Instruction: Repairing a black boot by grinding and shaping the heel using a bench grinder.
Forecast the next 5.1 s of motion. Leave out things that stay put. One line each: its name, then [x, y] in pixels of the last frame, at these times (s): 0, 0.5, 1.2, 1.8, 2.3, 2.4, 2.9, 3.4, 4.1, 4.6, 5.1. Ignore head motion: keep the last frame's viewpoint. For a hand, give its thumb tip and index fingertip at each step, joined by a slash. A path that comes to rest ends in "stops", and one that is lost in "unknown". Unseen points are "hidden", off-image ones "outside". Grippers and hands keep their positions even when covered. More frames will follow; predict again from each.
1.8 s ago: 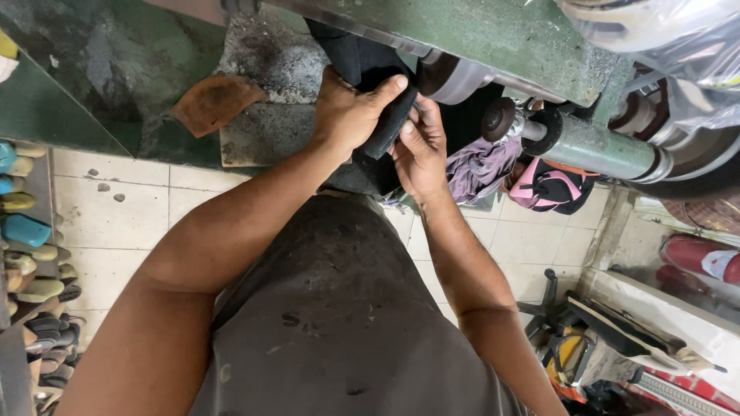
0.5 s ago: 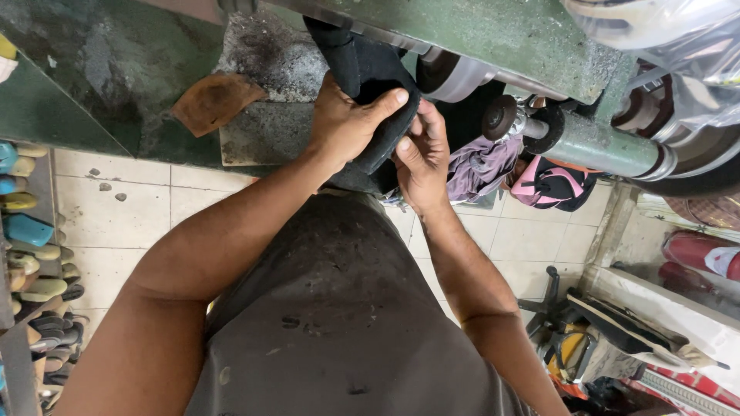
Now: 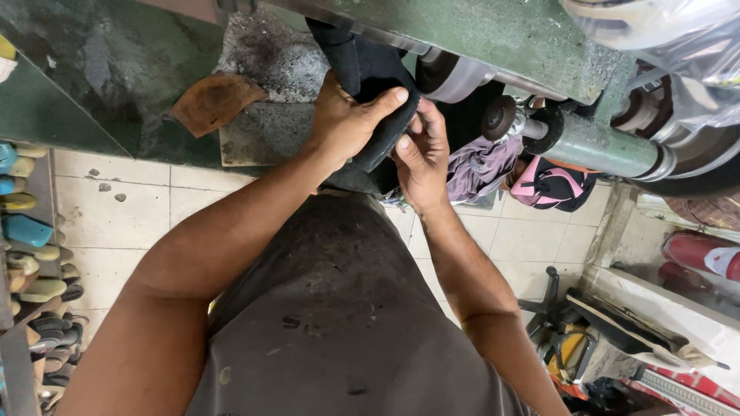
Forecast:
black heeled ankle boot: [376, 81] [375, 86] [372, 75] [355, 101] [306, 179] [313, 187] [437, 242] [577, 237] [607, 205] [610, 206] [594, 267]
left hand: [402, 92]/[380, 79] [401, 101]/[380, 79] [402, 86]/[384, 80] [384, 125]/[371, 114] [218, 145]/[266, 120] [252, 155]/[278, 119] [400, 214]/[406, 187] [553, 228]/[542, 197] [585, 199]/[573, 179] [586, 201]/[576, 178] [576, 261]/[581, 221]
right hand: [402, 141]/[416, 102] [404, 153]/[419, 109] [403, 134]/[415, 98] [381, 179]/[408, 127] [366, 234]/[388, 201] [372, 242]/[389, 215] [485, 301]/[506, 271] [619, 264]/[641, 261] [650, 215]/[669, 212] [652, 218]/[672, 215] [615, 289]/[646, 289]

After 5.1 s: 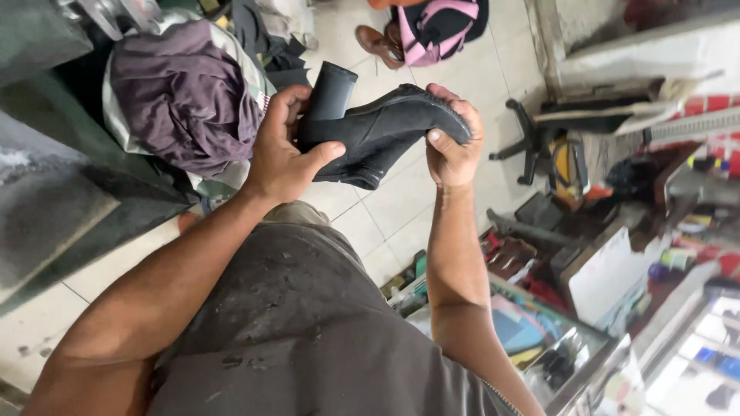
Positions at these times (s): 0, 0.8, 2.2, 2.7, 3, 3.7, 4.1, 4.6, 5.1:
black heeled ankle boot: [372, 132] [300, 266] [346, 322] [358, 315] [285, 359] [276, 297] [299, 261] [254, 244] [84, 318]
left hand: [339, 145]/[306, 91] [255, 282]/[232, 220] [311, 415]/outside outside outside/[308, 345] [238, 270]/[224, 237] [234, 259]/[229, 216] [181, 228]/[156, 200] [21, 298]/[7, 248]
right hand: [428, 133]/[453, 108] [367, 270]/[396, 249] [396, 313]/[439, 261] [381, 281]/[396, 231] [309, 281]/[305, 251] [310, 341]/[326, 290] [357, 271]/[351, 247] [322, 264]/[302, 208] [176, 299]/[149, 258]

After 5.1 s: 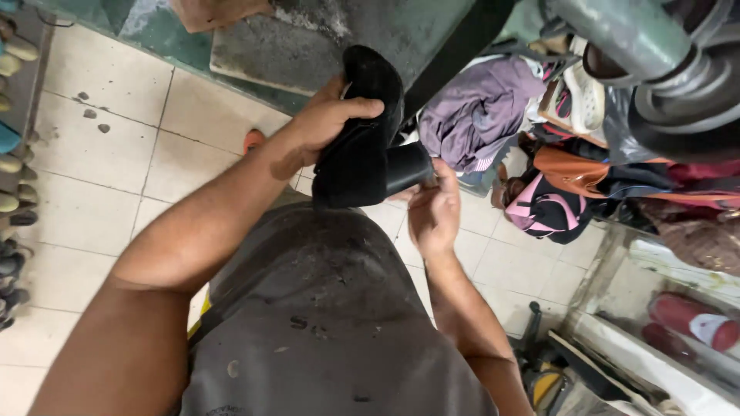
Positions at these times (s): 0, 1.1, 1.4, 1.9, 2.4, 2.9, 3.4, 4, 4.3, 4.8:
black heeled ankle boot: [361, 144] outside outside [368, 2] [378, 6] [370, 0] [377, 14] [390, 1] [381, 5] [378, 10]
left hand: [380, 103]/[366, 69] outside outside outside outside outside outside outside outside outside
right hand: [439, 195]/[436, 158] [403, 25]/outside [402, 16]/outside [405, 38]/[421, 16] [407, 28]/[418, 12] [405, 27]/[413, 9] [411, 23]/[415, 3] [424, 4]/outside outside outside

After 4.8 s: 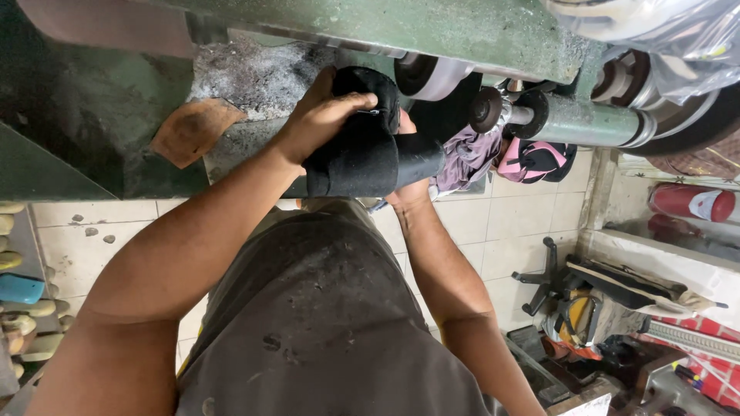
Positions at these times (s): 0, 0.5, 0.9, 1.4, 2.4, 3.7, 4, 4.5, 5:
black heeled ankle boot: [364, 144] [368, 135] [370, 128] [342, 143] [351, 130] [346, 145] [349, 138] [352, 133] [358, 122]
left hand: [352, 111]/[371, 102] [377, 86]/[377, 90] [374, 81]/[381, 85] [352, 96]/[355, 85] [357, 86]/[372, 86] [367, 96]/[365, 77] [376, 91]/[375, 91] [377, 87]/[376, 93] [370, 76]/[376, 76]
right hand: [404, 131]/[388, 106] [410, 126]/[388, 98] [413, 128]/[391, 95] [385, 128]/[374, 101] [396, 122]/[380, 98] [396, 125]/[383, 104] [399, 127]/[387, 110] [395, 132]/[381, 118] [396, 132]/[382, 123]

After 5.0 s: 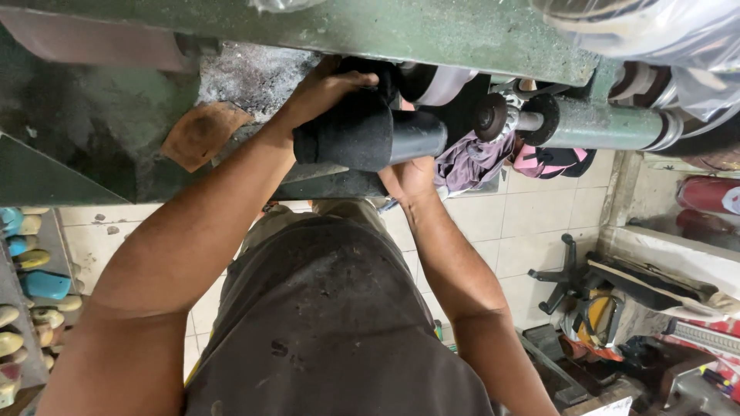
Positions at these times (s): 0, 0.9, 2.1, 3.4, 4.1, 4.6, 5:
black heeled ankle boot: [362, 125] [324, 236] [317, 170] [315, 151] [315, 145] [311, 136] [310, 159]
left hand: [372, 78]/[380, 77] [330, 225]/[302, 147] [353, 129]/[343, 87] [364, 109]/[359, 66] [365, 104]/[378, 88] [359, 99]/[363, 85] [363, 118]/[361, 71]
right hand: [400, 135]/[386, 125] [356, 214]/[362, 189] [369, 178]/[379, 146] [381, 167]/[395, 133] [383, 163]/[396, 129] [377, 154]/[392, 123] [378, 173]/[396, 140]

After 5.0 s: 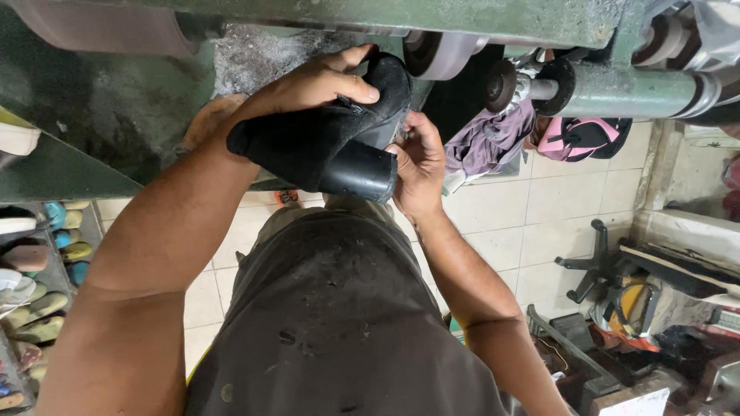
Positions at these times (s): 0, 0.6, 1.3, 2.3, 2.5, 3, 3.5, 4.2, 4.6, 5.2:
black heeled ankle boot: [324, 139] [327, 127] [323, 104] [329, 131] [328, 126] [326, 110] [323, 139] [328, 124] [337, 121] [360, 120]
left hand: [374, 93]/[373, 47] [376, 80]/[373, 44] [368, 71]/[373, 70] [378, 86]/[374, 45] [376, 79]/[381, 47] [372, 72]/[381, 66] [375, 93]/[380, 45] [377, 77]/[388, 50] [377, 75]/[386, 65] [376, 68]/[380, 67]
right hand: [392, 150]/[409, 116] [396, 143]/[409, 106] [388, 127]/[400, 93] [397, 144]/[411, 109] [399, 142]/[411, 107] [392, 129]/[404, 95] [391, 152]/[411, 116] [399, 139]/[410, 102] [402, 130]/[412, 97] [414, 117]/[414, 86]

